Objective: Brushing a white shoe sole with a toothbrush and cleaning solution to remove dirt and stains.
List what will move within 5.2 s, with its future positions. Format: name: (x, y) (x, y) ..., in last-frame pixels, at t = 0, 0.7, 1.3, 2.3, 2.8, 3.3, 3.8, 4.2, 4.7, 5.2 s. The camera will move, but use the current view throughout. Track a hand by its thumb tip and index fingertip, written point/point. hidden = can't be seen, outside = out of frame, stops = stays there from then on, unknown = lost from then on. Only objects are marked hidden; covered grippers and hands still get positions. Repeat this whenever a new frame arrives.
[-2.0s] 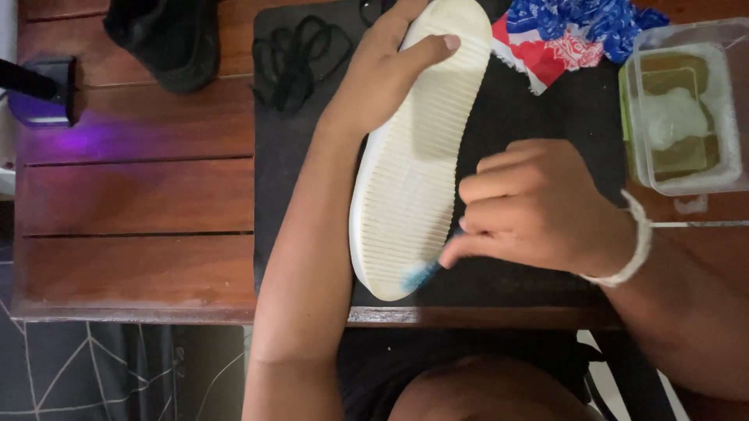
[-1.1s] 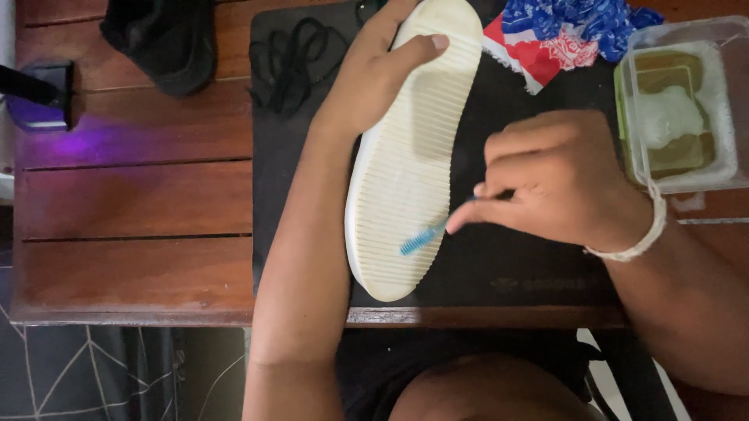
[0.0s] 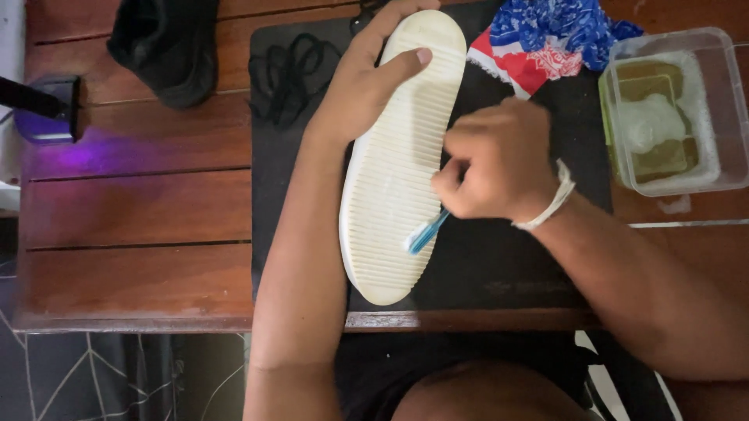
blue toothbrush: (454, 203) (486, 168) (458, 221) (467, 214) (482, 188) (495, 166) (489, 177) (492, 165) (476, 196) (463, 215)
right hand: (461, 161)/(485, 171) (520, 125)/(548, 136) (479, 180)/(495, 194) (488, 167)/(505, 181) (500, 145)/(520, 159) (528, 127)/(553, 133) (512, 133)/(540, 146) (516, 128)/(543, 135) (491, 157)/(516, 165) (479, 175)/(502, 184)

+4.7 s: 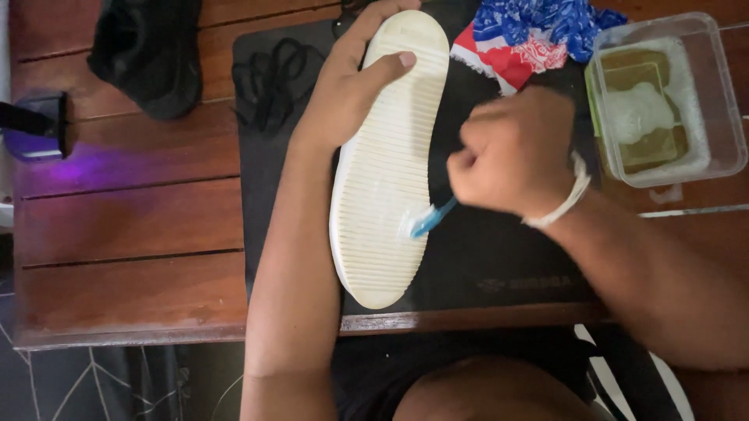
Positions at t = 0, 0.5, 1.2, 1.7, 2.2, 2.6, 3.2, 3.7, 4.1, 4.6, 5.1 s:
blue toothbrush: (465, 194) (452, 214) (483, 152) (475, 170) (462, 198) (460, 189) (460, 186) (506, 126) (532, 70) (500, 77) (489, 98)
right hand: (479, 154)/(503, 162) (467, 173)/(489, 182) (514, 113)/(538, 120) (490, 131)/(515, 142) (476, 158)/(499, 169) (479, 146)/(504, 155) (466, 147)/(493, 155) (499, 138)/(496, 137) (490, 102)/(483, 112) (465, 104)/(497, 126) (522, 105)/(510, 99)

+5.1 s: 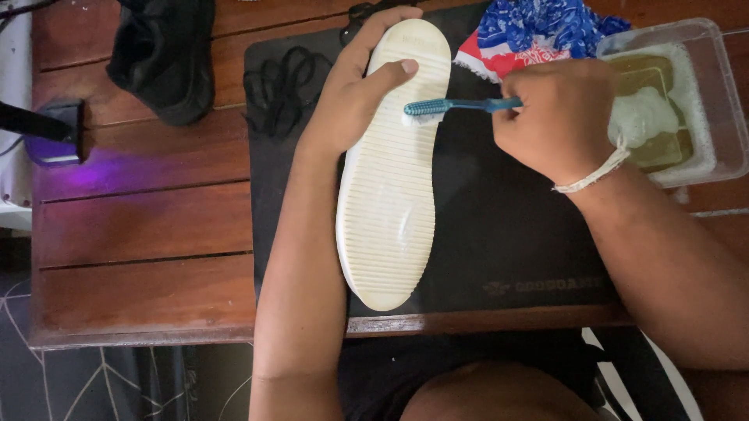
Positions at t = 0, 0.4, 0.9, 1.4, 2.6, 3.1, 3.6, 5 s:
blue toothbrush: (491, 105) (462, 119) (464, 144) (459, 173) (462, 156) (460, 132) (437, 172) (428, 223)
right hand: (525, 112)/(513, 106) (467, 138)/(505, 135) (470, 146)/(480, 143) (459, 171)/(488, 170) (461, 148)/(509, 160) (463, 123)/(504, 144) (443, 160)/(472, 187) (421, 227)/(453, 219)

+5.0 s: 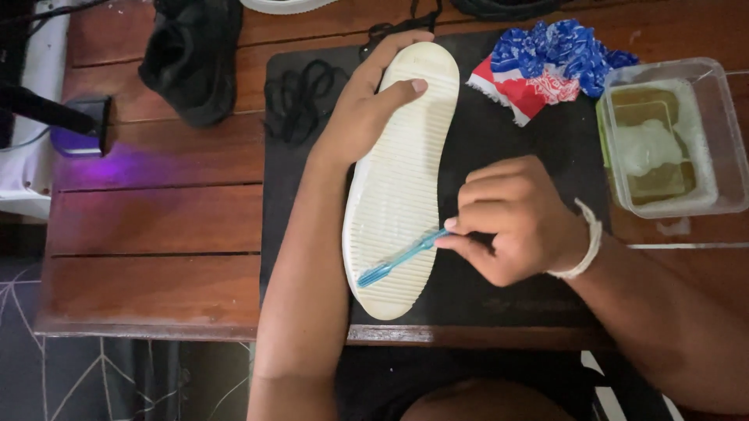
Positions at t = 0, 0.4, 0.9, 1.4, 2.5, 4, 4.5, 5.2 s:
blue toothbrush: (437, 236) (448, 220) (453, 222) (463, 218) (441, 223) (444, 154) (458, 125) (455, 126)
shoe with white ribbed sole: (398, 181) (398, 180) (399, 181) (401, 180) (398, 182) (392, 177) (414, 165) (413, 167)
left hand: (420, 83)/(431, 41) (421, 83)/(430, 37) (421, 85)/(432, 41) (422, 86)/(433, 41) (425, 85)/(437, 43) (401, 79)/(400, 19) (411, 62)/(401, 3) (403, 62)/(397, 20)
right hand: (430, 240)/(461, 235) (441, 218)/(484, 218) (446, 221)/(483, 217) (459, 215)/(502, 213) (431, 223)/(474, 224) (469, 111)/(476, 89) (475, 52)/(470, 61) (448, 56)/(447, 70)

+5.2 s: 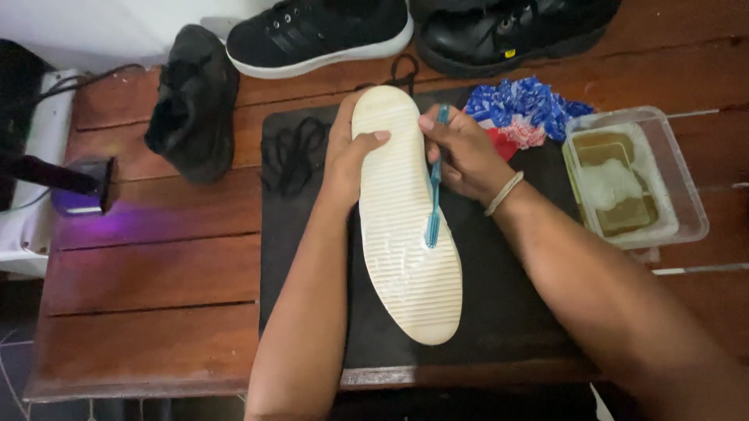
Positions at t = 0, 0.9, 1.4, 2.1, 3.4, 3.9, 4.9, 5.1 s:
blue toothbrush: (437, 175) (440, 167) (474, 172) (450, 192) (487, 199) (501, 199) (492, 200) (495, 199)
shoe with white ribbed sole: (400, 215) (400, 214) (402, 214) (404, 215) (409, 222) (408, 221) (417, 218) (417, 218)
left hand: (386, 126)/(378, 90) (386, 125)/(380, 93) (386, 121)/(384, 91) (391, 122)/(388, 90) (395, 126)/(391, 94) (396, 128)/(393, 96) (429, 405)/(467, 413) unknown
right hand: (425, 117)/(425, 128) (440, 118)/(437, 107) (482, 135)/(488, 166) (474, 158)/(465, 182) (491, 148)/(517, 184) (504, 144)/(532, 187) (486, 152)/(518, 185) (492, 149)/(527, 185)

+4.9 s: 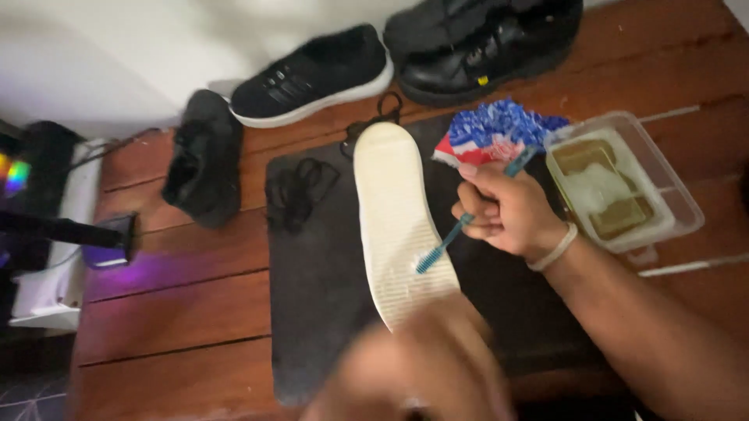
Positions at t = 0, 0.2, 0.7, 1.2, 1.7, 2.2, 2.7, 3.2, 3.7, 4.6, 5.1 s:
blue toothbrush: (473, 213) (475, 212) (474, 209) (471, 213) (473, 213) (460, 245) (475, 220) (472, 200) (467, 199) (461, 220) (458, 202)
right hand: (461, 169)/(495, 197) (465, 166)/(503, 196) (464, 165)/(504, 193) (460, 167)/(501, 198) (460, 168)/(501, 196) (438, 205)/(480, 242) (463, 182)/(485, 222) (469, 167)/(484, 204) (470, 165)/(474, 208) (459, 171)/(470, 225) (477, 157)/(484, 213)

